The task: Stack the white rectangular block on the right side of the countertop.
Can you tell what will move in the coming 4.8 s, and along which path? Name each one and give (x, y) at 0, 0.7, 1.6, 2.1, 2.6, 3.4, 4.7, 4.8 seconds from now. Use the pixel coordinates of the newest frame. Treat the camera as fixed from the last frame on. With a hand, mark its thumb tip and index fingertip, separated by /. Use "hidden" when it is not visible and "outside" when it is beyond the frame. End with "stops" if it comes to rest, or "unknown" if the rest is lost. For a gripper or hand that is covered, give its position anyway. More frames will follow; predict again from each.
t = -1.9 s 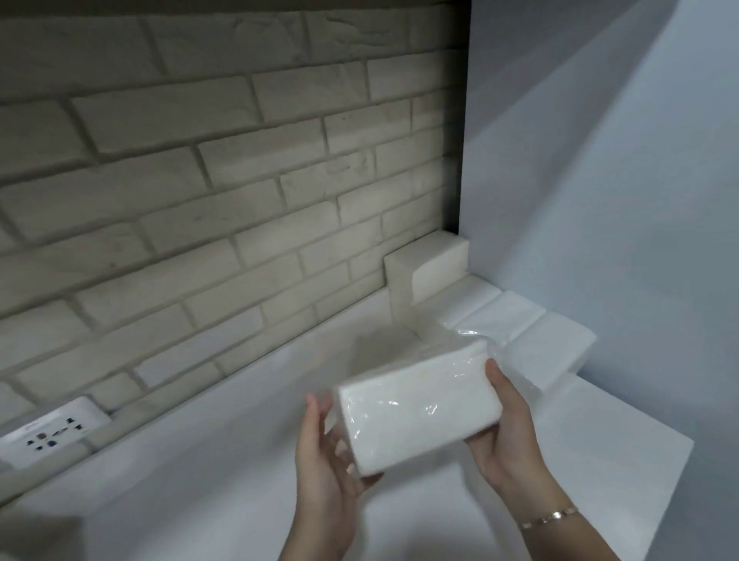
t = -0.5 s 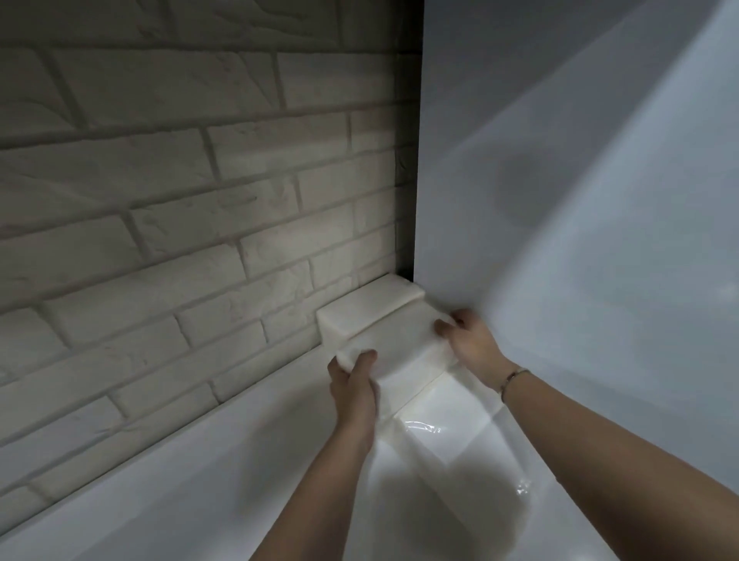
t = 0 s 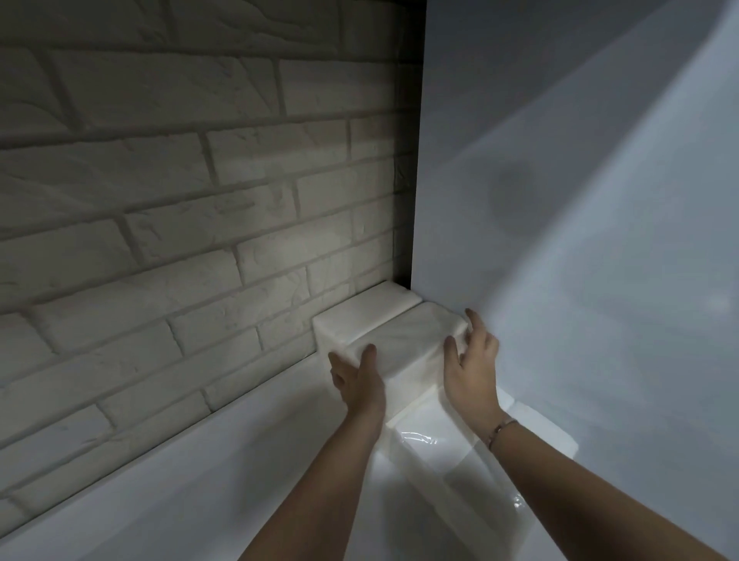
left hand: (369, 347)/(332, 355) (372, 343)/(335, 353) (317, 448)/(288, 421) outside unknown
right hand: (453, 343)/(465, 319) (448, 372)/(451, 352) (423, 399)/(439, 374) outside unknown

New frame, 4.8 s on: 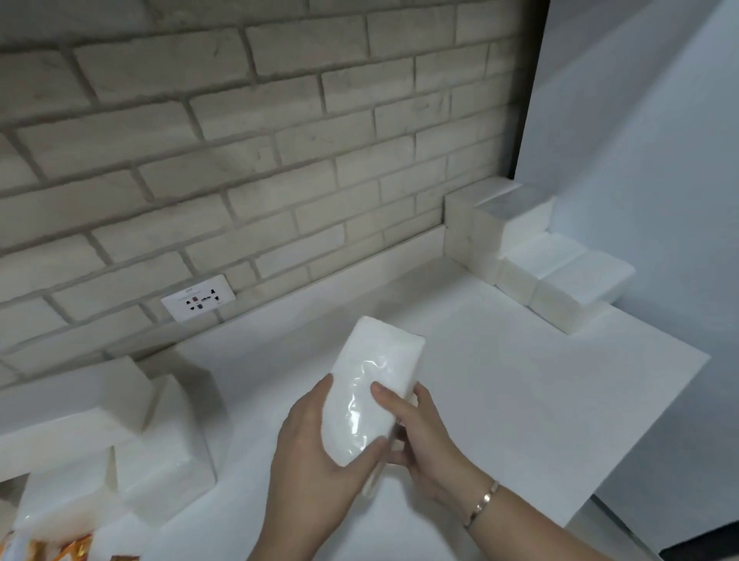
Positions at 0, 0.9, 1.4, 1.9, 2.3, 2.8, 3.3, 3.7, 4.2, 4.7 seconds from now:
white wrapped tissue pack: (372, 393) (540, 245) (550, 236) stops
left hand: (388, 437)/(344, 379) (541, 246)/(510, 259) (523, 234)/(507, 258) (521, 235)/(519, 247) (524, 242)/(511, 243) (436, 258)/(440, 251) (273, 345)/(279, 339) (130, 419)/(155, 414) (52, 483)/(61, 474) outside
right hand: (375, 391)/(389, 379) (570, 256)/(572, 229) (571, 253)/(579, 223) (571, 251)/(588, 211) (565, 252)/(579, 228) (490, 260)/(492, 244) (304, 333)/(307, 317) (193, 386)/(186, 376) (117, 437)/(122, 422) outside

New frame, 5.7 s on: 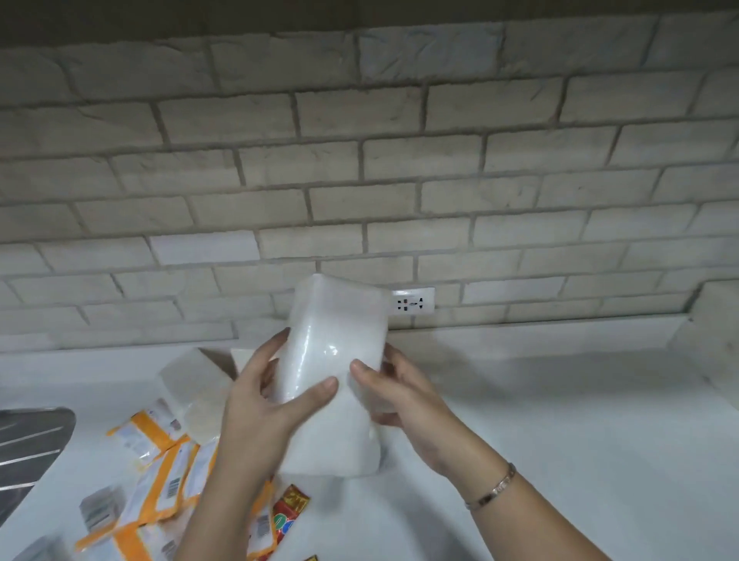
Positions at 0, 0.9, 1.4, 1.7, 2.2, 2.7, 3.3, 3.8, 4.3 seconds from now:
white wrapped tissue pack: (333, 372) outside outside outside outside outside outside stops
left hand: (339, 391)/(300, 336) (689, 405)/(661, 397) outside outside outside outside outside (672, 482)/(667, 489) (499, 461)/(500, 464)
right hand: (350, 369)/(359, 349) outside outside outside outside outside outside outside (558, 457)/(547, 464)

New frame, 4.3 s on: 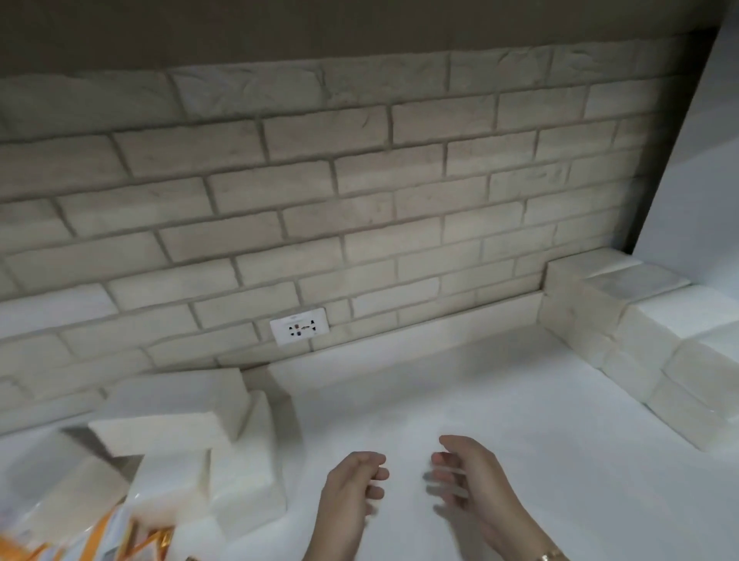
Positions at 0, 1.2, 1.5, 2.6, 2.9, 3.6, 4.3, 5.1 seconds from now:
white wrapped tissue pack: (171, 411) (196, 414) (203, 420) (480, 366) (516, 327) (588, 242) (594, 246) (594, 246)
left hand: (377, 471)/(385, 472) (171, 434)/(182, 433) (157, 422)/(182, 423) (479, 389)/(467, 388) (528, 339)/(502, 333) (604, 235)/(569, 243) (596, 248)/(578, 252) (510, 361)/(511, 365)
right hand: (437, 449)/(432, 457) (175, 415)/(197, 366) (189, 440)/(212, 388) (505, 400)/(494, 393) (552, 361)/(542, 355) (614, 263)/(614, 231) (625, 282)/(617, 265) (581, 353)/(576, 339)

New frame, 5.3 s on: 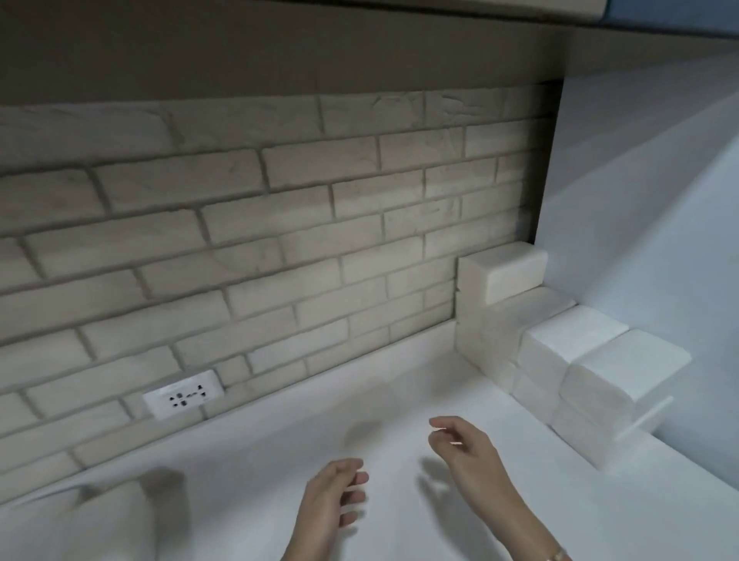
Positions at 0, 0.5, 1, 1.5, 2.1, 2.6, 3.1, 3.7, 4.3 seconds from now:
white wrapped tissue pack: (110, 523) (110, 523) (110, 523) outside (229, 466) (367, 427) (467, 336) (527, 292) (533, 287)
left hand: (355, 475)/(366, 473) outside outside outside outside/(164, 528) (348, 461)/(319, 442) (461, 344)/(429, 338) (519, 288)/(478, 301) (510, 285)/(495, 296)
right hand: (434, 440)/(428, 428) (223, 557)/(213, 549) outside outside (215, 486)/(249, 466) (363, 439)/(366, 438) (486, 342)/(508, 307) (538, 301)/(537, 283) (546, 294)/(541, 276)

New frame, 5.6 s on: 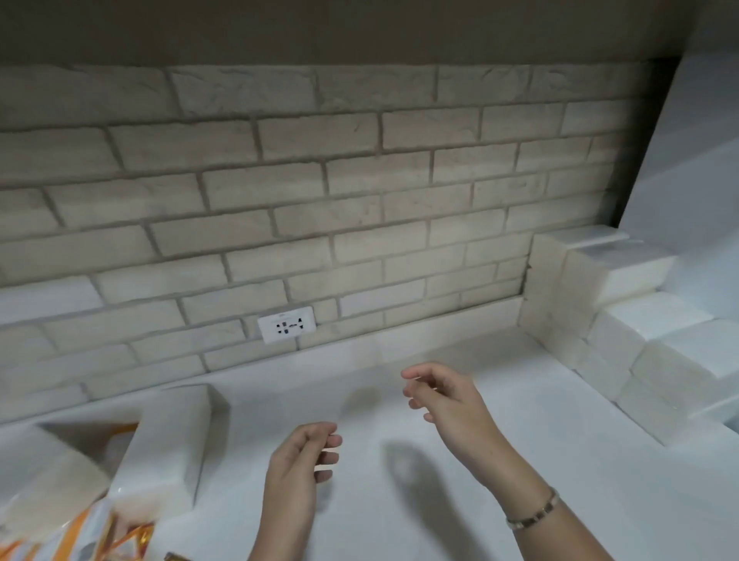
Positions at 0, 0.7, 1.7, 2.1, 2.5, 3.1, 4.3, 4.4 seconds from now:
white wrapped tissue pack: (162, 451) (162, 451) (233, 429) (315, 444) (401, 432) (542, 337) (659, 282) (661, 282)
left hand: (330, 431)/(339, 437) (260, 476)/(262, 467) (235, 441)/(209, 416) (286, 450)/(326, 447) (360, 428)/(385, 435) (535, 344)/(519, 340) (636, 276)/(583, 289) (639, 276)/(586, 288)
right hand: (411, 386)/(402, 382) (304, 476)/(292, 474) (324, 466)/(314, 463) (336, 426)/(353, 411) (413, 415)/(441, 402) (568, 332)/(599, 327) (679, 281)/(710, 278) (680, 280)/(711, 277)

